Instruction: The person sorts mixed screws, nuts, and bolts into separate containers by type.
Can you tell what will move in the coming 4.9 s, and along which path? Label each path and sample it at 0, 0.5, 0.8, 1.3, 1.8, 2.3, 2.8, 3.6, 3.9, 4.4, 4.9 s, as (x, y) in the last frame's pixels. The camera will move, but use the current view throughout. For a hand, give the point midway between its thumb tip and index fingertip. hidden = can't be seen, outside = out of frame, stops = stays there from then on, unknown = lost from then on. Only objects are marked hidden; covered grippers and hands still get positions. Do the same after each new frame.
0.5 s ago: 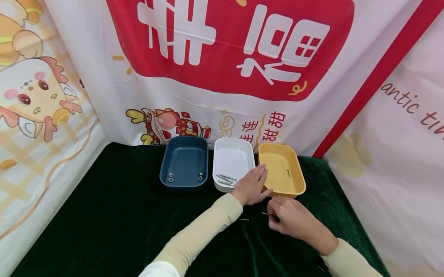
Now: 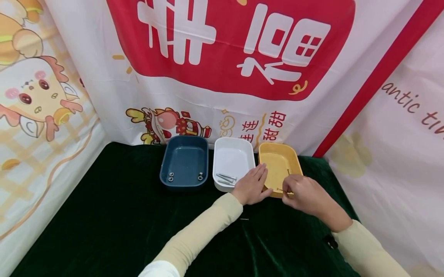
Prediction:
small thin dark screw: (280, 190) (286, 171) (284, 169) (286, 169) (276, 177) stops
right hand: (280, 193) (285, 175) (284, 173) (281, 170) (281, 171) (278, 183) (266, 201) (246, 220) (244, 221) (244, 221) (246, 225)

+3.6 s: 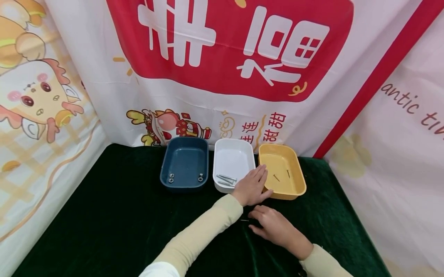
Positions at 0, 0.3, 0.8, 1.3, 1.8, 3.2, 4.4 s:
small thin dark screw: (245, 220) (245, 220) (244, 221) (246, 224) (254, 223) (286, 177) (283, 177)
right hand: (246, 222) (245, 222) (244, 222) (246, 226) (254, 225) (285, 181) (289, 173)

